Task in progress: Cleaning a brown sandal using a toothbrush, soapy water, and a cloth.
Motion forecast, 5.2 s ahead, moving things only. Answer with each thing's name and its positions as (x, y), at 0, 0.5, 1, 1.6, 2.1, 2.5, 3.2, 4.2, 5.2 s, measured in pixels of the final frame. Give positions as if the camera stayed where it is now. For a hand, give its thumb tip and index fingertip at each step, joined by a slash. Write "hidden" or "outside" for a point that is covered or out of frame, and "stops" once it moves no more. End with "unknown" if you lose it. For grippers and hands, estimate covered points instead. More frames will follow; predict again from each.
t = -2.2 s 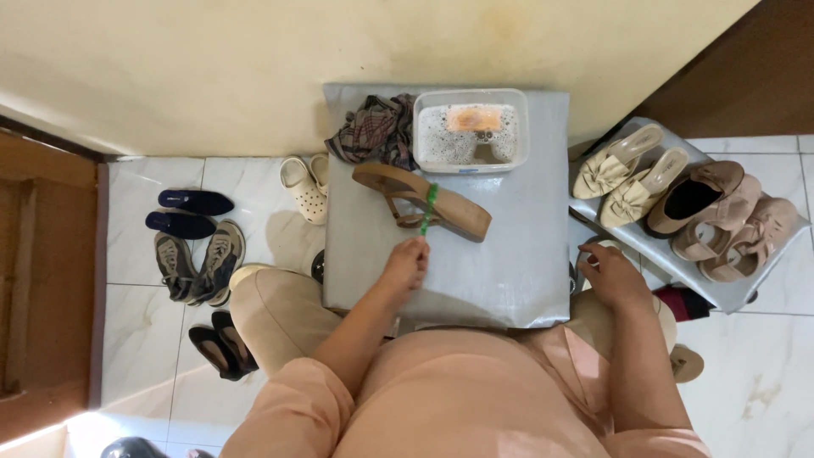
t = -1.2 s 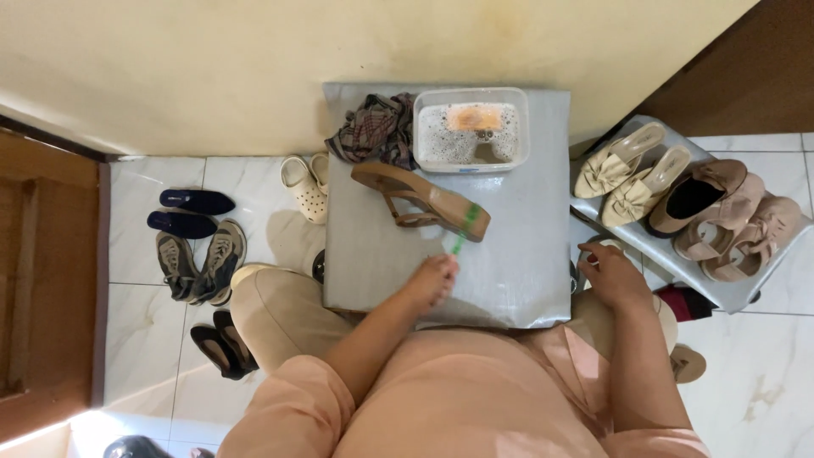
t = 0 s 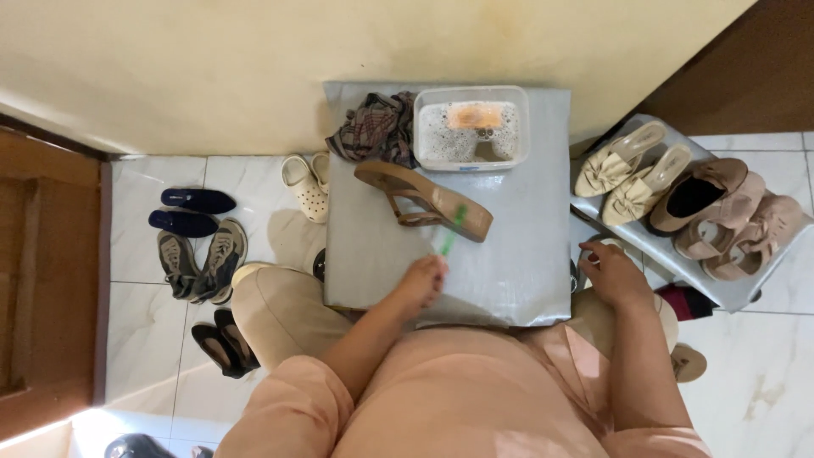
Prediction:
green toothbrush: (450, 238) (472, 245) (447, 229) (450, 232) (464, 241) (462, 238) (430, 218) (457, 243) (441, 234)
left hand: (441, 263)/(442, 273) (461, 264)/(462, 281) (442, 254)/(443, 264) (445, 258)/(443, 267) (454, 261)/(457, 278) (453, 260)/(454, 272) (428, 245)/(430, 252) (448, 264)/(449, 278) (435, 260)/(437, 269)

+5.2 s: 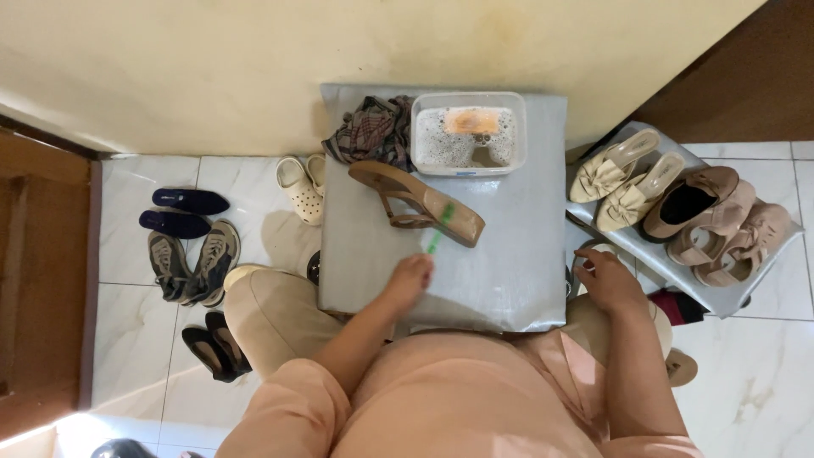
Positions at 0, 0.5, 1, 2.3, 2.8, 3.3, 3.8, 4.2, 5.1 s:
green toothbrush: (436, 237) (422, 231) (423, 227) (438, 240) (408, 215) (403, 208) (402, 205) (409, 210) (420, 218)
left hand: (430, 262)/(432, 272) (416, 249)/(421, 264) (419, 252)/(424, 263) (431, 257)/(432, 274) (401, 237)/(405, 247) (396, 229)/(399, 241) (395, 226)/(402, 242) (406, 234)/(409, 248) (411, 242)/(413, 255)

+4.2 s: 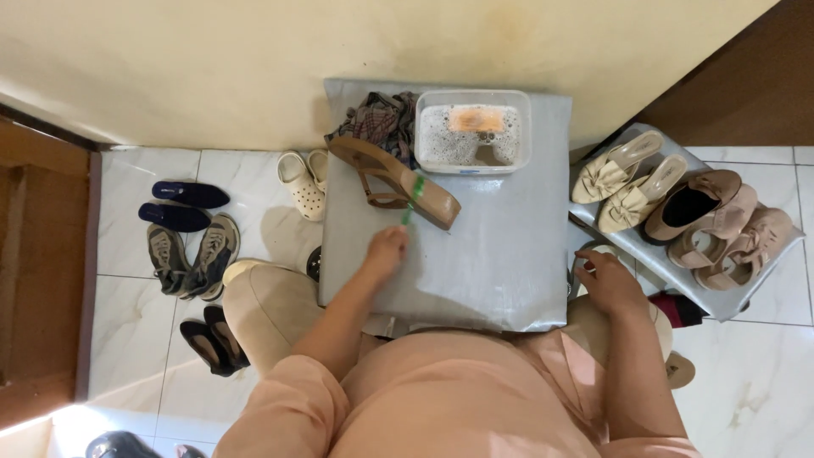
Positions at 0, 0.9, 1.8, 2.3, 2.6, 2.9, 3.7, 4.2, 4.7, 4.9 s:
green toothbrush: (410, 210) (420, 218) (316, 210) (273, 187) (279, 186) (300, 190) (277, 174) (338, 178) (343, 184) (345, 184)
brown wedge sandal: (394, 179) (394, 179) (396, 183) (364, 228) (369, 233) (374, 239) (370, 237) (417, 229) (401, 223) (409, 229)
plaid cloth: (378, 122) (378, 122) (378, 122) (378, 122) (378, 122) (386, 134) (488, 240) (476, 212) (428, 237) (446, 244)
left hand: (406, 234)/(409, 248) (411, 241)/(414, 255) (314, 232)/(325, 250) (297, 222)/(283, 188) (301, 225)/(292, 189) (317, 231)/(319, 211) (313, 220)/(309, 200) (369, 223)/(363, 196) (372, 223)/(365, 205) (374, 224)/(367, 205)
right hand: (578, 271)/(579, 256) (580, 273)/(580, 258) (440, 237)/(451, 193) (421, 264)/(414, 224) (365, 183)/(376, 161) (370, 162)/(367, 138) (498, 272)/(472, 253) (495, 236)/(470, 206) (449, 253)/(421, 236) (464, 260)/(436, 247)

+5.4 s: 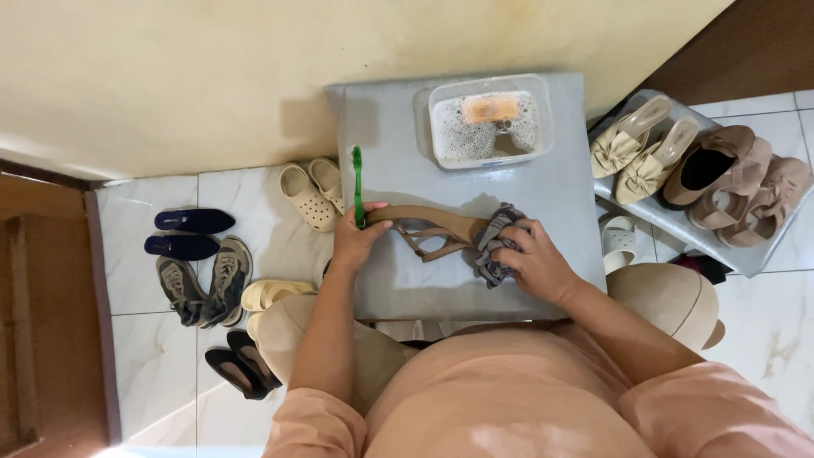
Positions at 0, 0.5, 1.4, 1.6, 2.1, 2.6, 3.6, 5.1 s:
green toothbrush: (359, 188) (359, 186) (361, 184) (359, 184) (358, 181) (371, 181) (451, 135) (441, 148)
brown wedge sandal: (436, 226) (440, 227) (433, 221) (438, 222) (444, 223) (455, 224) (481, 220) (472, 213)
plaid cloth: (500, 243) (515, 247) (492, 216) (512, 222) (555, 239) (535, 188) stops
left hand: (394, 225)/(384, 205) (393, 223)/(384, 206) (393, 221)/(384, 202) (393, 220)/(385, 202) (392, 220)/(383, 200) (403, 219)/(394, 201) (429, 146)/(431, 149) (425, 182)/(424, 147)
right hand: (506, 256)/(494, 256) (513, 261)/(514, 267) (474, 246)/(468, 249) (485, 255)/(487, 258) (549, 255)/(538, 253) (516, 237)/(529, 180) (515, 256)/(515, 214) (515, 249)/(515, 211)

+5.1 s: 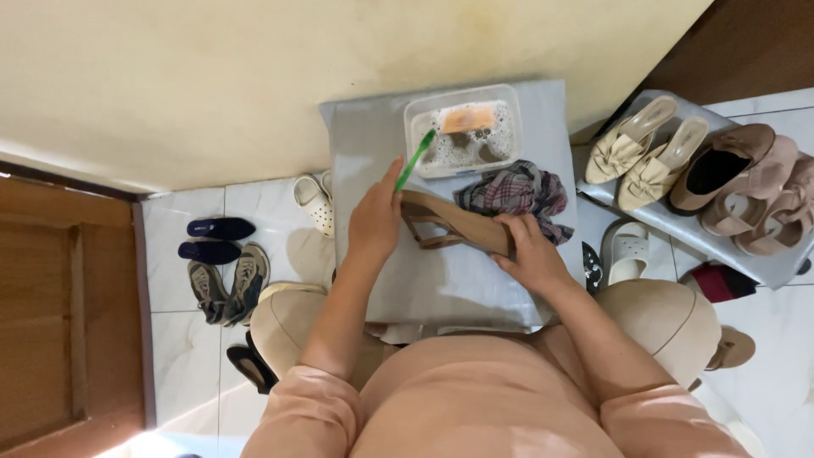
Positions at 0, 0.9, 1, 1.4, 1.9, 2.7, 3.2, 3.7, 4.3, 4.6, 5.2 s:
green toothbrush: (413, 162) (417, 224) (442, 234) (442, 240) (447, 247) (449, 242) (427, 228) (398, 214) (419, 222) (415, 218) (393, 214)
left hand: (397, 193)/(398, 161) (409, 252)/(411, 228) (428, 261)/(432, 237) (429, 267)/(434, 243) (437, 277)/(443, 255) (437, 273)/(444, 252) (417, 256)/(421, 236) (390, 246)/(393, 226) (408, 254)/(410, 234) (404, 247)/(404, 227) (389, 247)/(388, 227)

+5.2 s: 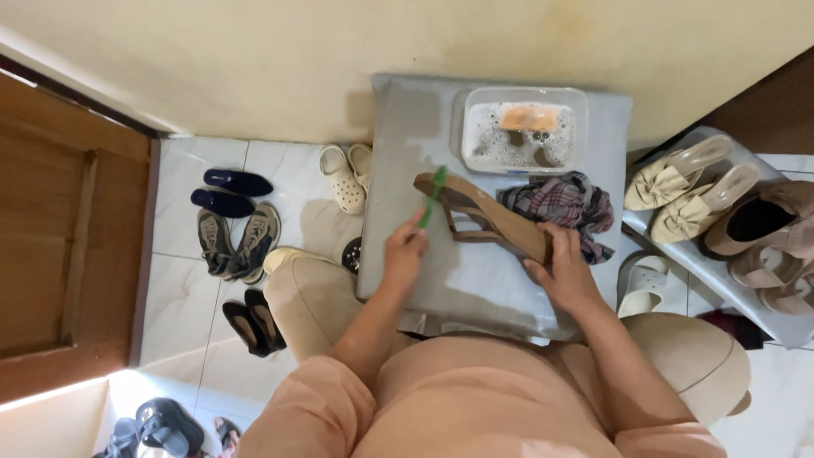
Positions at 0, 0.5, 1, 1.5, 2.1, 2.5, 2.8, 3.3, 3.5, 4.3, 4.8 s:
green toothbrush: (430, 201) (446, 205) (431, 198) (447, 207) (437, 200) (449, 203) (400, 204) (425, 198) (458, 214) (426, 200) (426, 193)
left hand: (420, 234)/(421, 214) (439, 238)/(438, 216) (424, 230)/(422, 210) (436, 243)/(437, 221) (430, 235)/(433, 215) (431, 228)/(439, 223) (398, 235)/(396, 215) (413, 232)/(416, 211) (439, 243)/(444, 225) (415, 232)/(423, 220) (415, 227)/(417, 206)

